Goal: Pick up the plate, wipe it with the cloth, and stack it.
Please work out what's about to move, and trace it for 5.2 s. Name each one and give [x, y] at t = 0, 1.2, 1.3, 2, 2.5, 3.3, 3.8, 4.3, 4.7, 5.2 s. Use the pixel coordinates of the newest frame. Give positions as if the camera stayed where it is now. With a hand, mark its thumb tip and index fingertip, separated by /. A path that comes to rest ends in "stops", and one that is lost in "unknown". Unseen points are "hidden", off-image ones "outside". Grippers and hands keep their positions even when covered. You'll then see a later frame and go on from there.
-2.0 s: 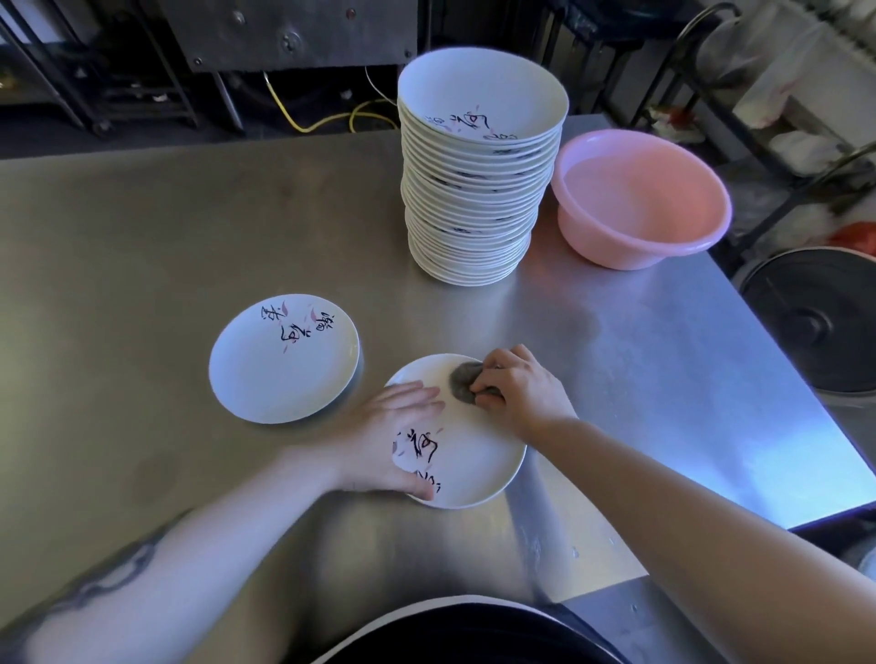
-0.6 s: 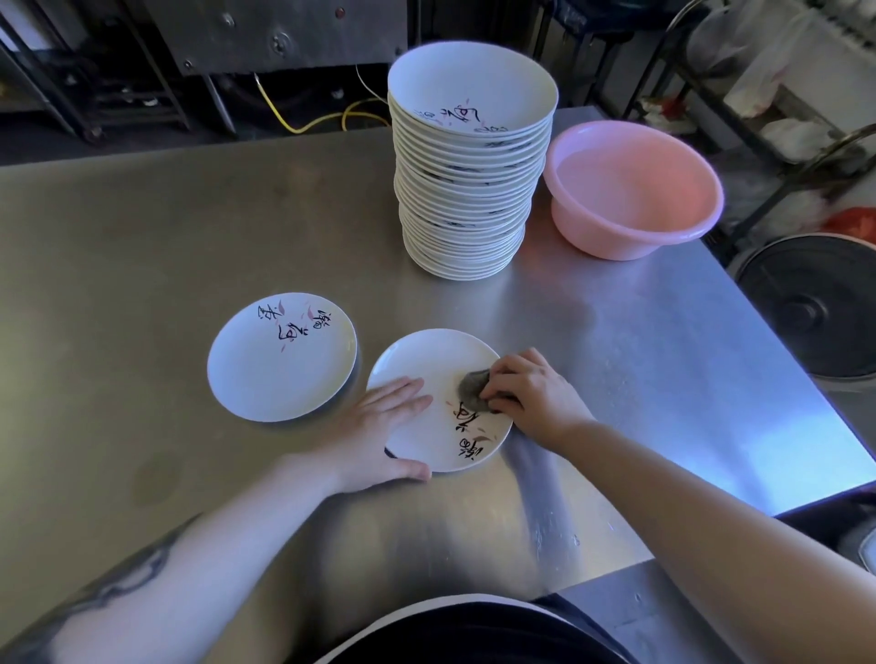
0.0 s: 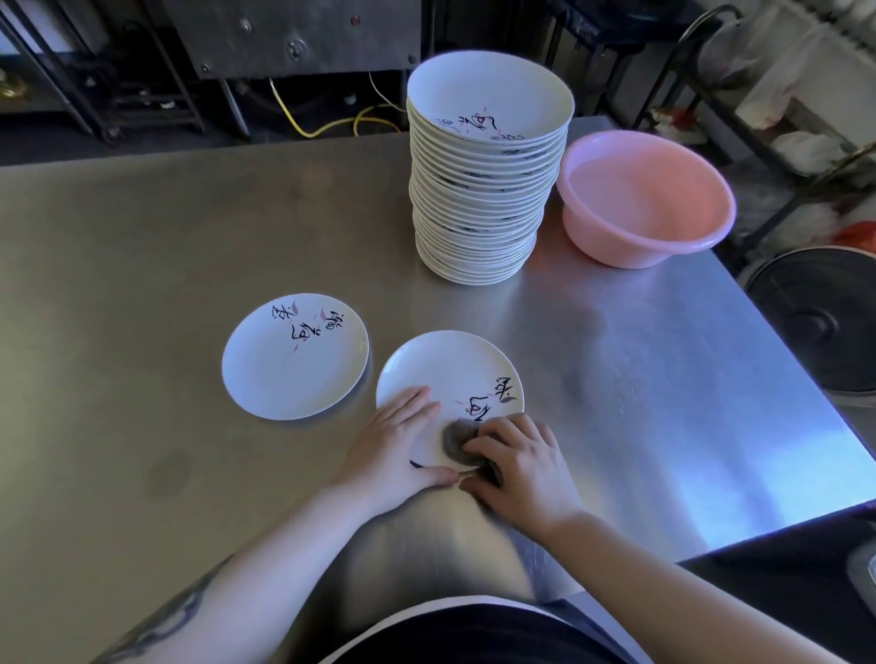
gray cloth: [463, 442] [538, 402] [537, 404] [442, 345] [523, 309] [467, 350] [544, 335] [457, 384] [483, 370] [497, 285]
white plate with calligraphy: [450, 400] [453, 371] [453, 378] [453, 347] [447, 354] [438, 381] [451, 359] [425, 291] [420, 286] [457, 353]
left hand: [462, 474]/[441, 394] [383, 369]/[393, 366] [388, 368]/[397, 360] [385, 339]/[398, 332] [400, 343]/[396, 336] [415, 359]/[421, 357] [386, 338]/[389, 325] [372, 312]/[376, 305] [342, 309]/[353, 293] [418, 341]/[417, 342]
right hand: [467, 476]/[469, 455] [528, 328]/[515, 331] [532, 326]/[523, 333] [445, 364]/[431, 340] [503, 306]/[498, 280] [436, 325]/[427, 307] [517, 289]/[519, 272] [441, 368]/[442, 363] [476, 355]/[474, 350] [478, 269]/[473, 264]

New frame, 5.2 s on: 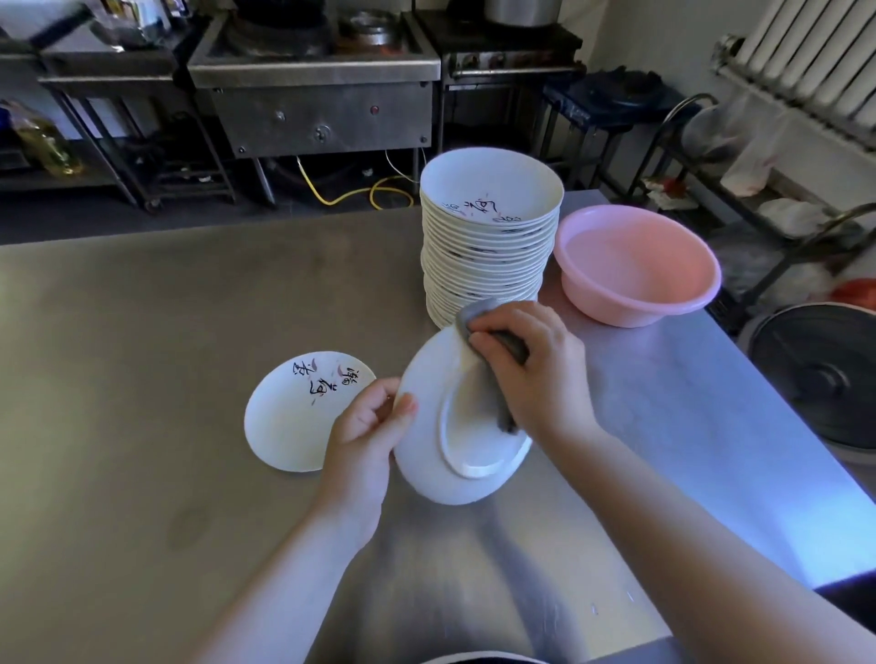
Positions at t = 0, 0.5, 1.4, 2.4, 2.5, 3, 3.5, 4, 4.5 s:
gray cloth: [498, 348] [519, 375] [528, 395] [503, 453] [502, 461] [468, 458] [416, 444] [404, 451] [394, 453]
white plate with calligraphy: [463, 409] [455, 406] [458, 390] [430, 441] [431, 437] [404, 407] [302, 405] [304, 403] [313, 401]
left hand: [428, 398]/[427, 399] [402, 396]/[397, 394] [401, 385]/[406, 384] [414, 426]/[422, 419] [415, 428]/[421, 421] [355, 407]/[328, 397] [274, 450]/[229, 414] [283, 437]/[238, 408] [321, 460]/[276, 403]
right hand: [481, 334]/[476, 330] [508, 348]/[505, 343] [520, 367]/[518, 363] [465, 422]/[457, 403] [465, 425]/[463, 416] [458, 416]/[454, 418] [399, 411]/[392, 402] [390, 415]/[388, 409] [381, 419]/[375, 413]

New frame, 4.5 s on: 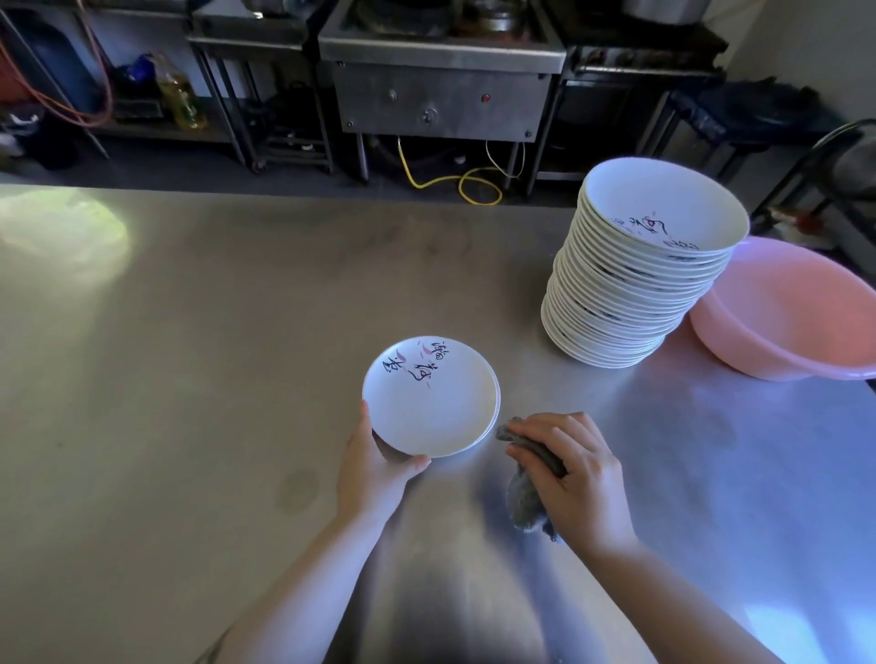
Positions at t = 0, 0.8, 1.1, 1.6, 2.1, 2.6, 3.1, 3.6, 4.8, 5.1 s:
gray cloth: [530, 476] [735, 367] [740, 347] [757, 369] [763, 504] [679, 554] [592, 502] [587, 498] [586, 468] [589, 474]
white plate with calligraphy: [665, 207] [665, 207] [666, 206] [661, 201] [615, 421] [576, 523] [579, 522] [578, 522] [570, 518] [568, 518]
left hand: [436, 459]/[394, 391] [645, 235]/[625, 220] [643, 214]/[593, 221] [606, 203]/[594, 189] [540, 420]/[532, 394] [512, 520]/[511, 499] [566, 587]/[520, 461] [570, 587]/[516, 458] [569, 579]/[577, 481] [560, 582]/[573, 487]
right hand: [521, 438]/[512, 428] [725, 336]/[725, 309] [732, 320]/[730, 296] [747, 340]/[744, 317] [758, 465]/[772, 446] [670, 517]/[675, 512] [589, 493]/[574, 486] [601, 522]/[586, 514] [601, 485]/[586, 474] [611, 485]/[587, 474]

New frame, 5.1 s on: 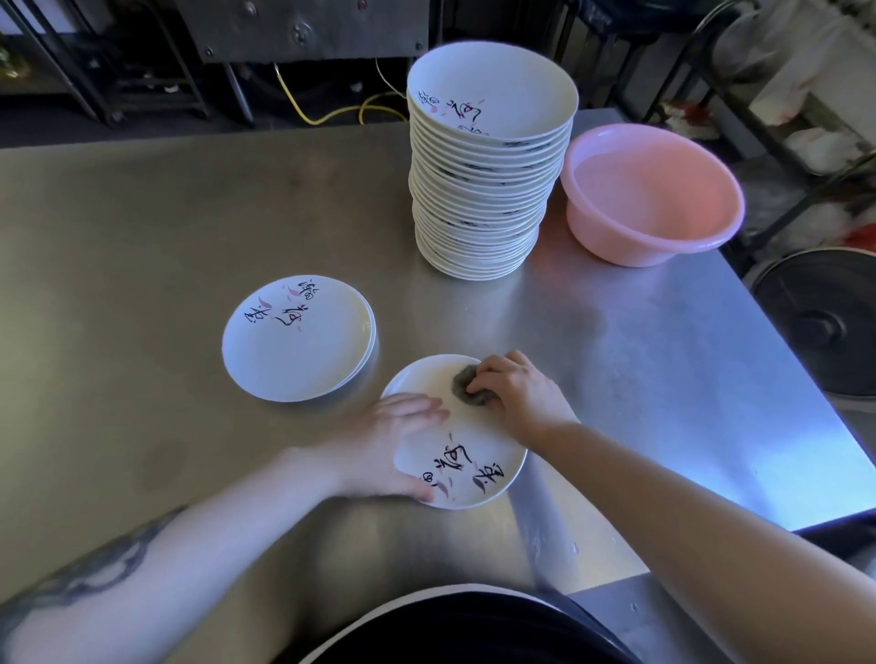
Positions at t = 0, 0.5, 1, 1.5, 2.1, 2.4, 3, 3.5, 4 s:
gray cloth: [469, 386] [476, 398] [473, 427] [472, 422] [460, 417] [529, 368] [531, 342] [438, 327] [481, 298]
white plate with calligraphy: [453, 431] [445, 423] [444, 417] [444, 406] [444, 391] [439, 362] [425, 368] [440, 360] [434, 351]
left hand: [438, 490]/[449, 401] [445, 500]/[447, 413] [451, 489]/[430, 412] [443, 479]/[437, 395] [436, 451]/[432, 398] [399, 366]/[402, 338] [363, 361]/[375, 343] [382, 352]/[400, 336] [396, 345]/[400, 330]
right hand: [490, 392]/[467, 386] [502, 409]/[477, 403] [490, 446]/[477, 440] [492, 434]/[478, 432] [477, 428]/[474, 426] [497, 338]/[498, 339] [549, 288]/[525, 292] [435, 338]/[421, 316] [478, 280]/[466, 255]

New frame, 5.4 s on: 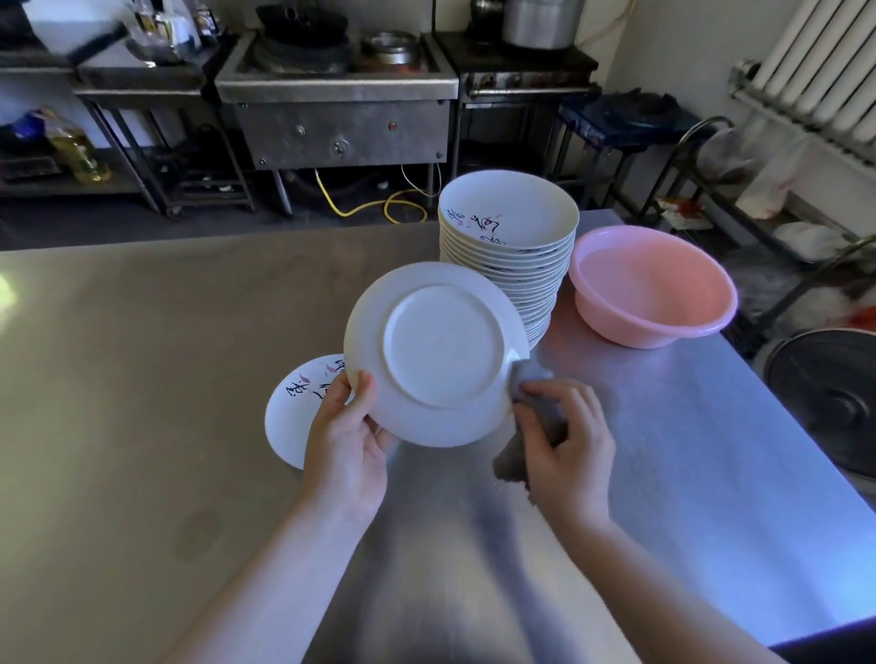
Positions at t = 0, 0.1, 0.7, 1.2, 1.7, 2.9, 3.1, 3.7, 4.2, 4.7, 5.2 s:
gray cloth: [531, 418] [545, 405] [434, 370] [504, 378] [508, 432] [441, 454] [438, 446] [440, 442] [558, 355] [568, 303] [566, 308]
white plate with calligraphy: [437, 355] [443, 367] [453, 408] [439, 423] [436, 409] [327, 410] [332, 408] stops
left hand: [370, 370]/[379, 357] [375, 375]/[384, 357] [423, 392]/[435, 382] [416, 413]/[423, 417] [422, 417]/[426, 409] [300, 458]/[265, 429] [305, 454]/[271, 427] [329, 467]/[291, 422] [464, 275]/[457, 259] [480, 218]/[449, 232] [463, 215]/[448, 232]
right hand: [525, 407]/[523, 391] [542, 383]/[543, 362] [439, 375]/[422, 366] [494, 362]/[481, 343] [484, 403]/[484, 396] [425, 431]/[422, 419] [422, 426]/[418, 413] [435, 425]/[419, 405] [551, 348]/[544, 328] [565, 297]/[553, 278] [565, 305]/[554, 281]

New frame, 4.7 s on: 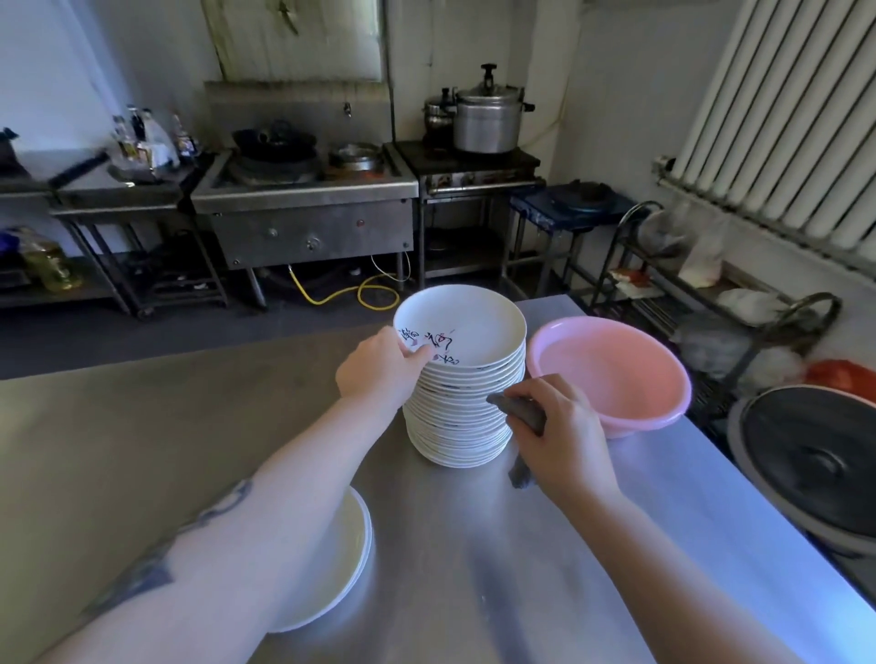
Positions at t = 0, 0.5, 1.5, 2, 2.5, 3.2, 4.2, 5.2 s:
gray cloth: [521, 426] [521, 430] [563, 628] outside outside [415, 594] [471, 604] [472, 609]
white plate with calligraphy: [460, 326] [459, 324] [456, 662] outside outside outside [443, 651] [439, 624]
left hand: [431, 340]/[404, 354] [416, 336]/[403, 352] outside/[375, 651] outside/[388, 657] outside/[378, 615] outside/[428, 624] outside/[441, 626] outside/[431, 598]
right hand: [519, 419]/[503, 402] [520, 424]/[505, 403] [554, 598]/[555, 586] outside/[466, 642] outside [437, 630]/[423, 619] [494, 621]/[477, 620] [502, 629]/[485, 625]

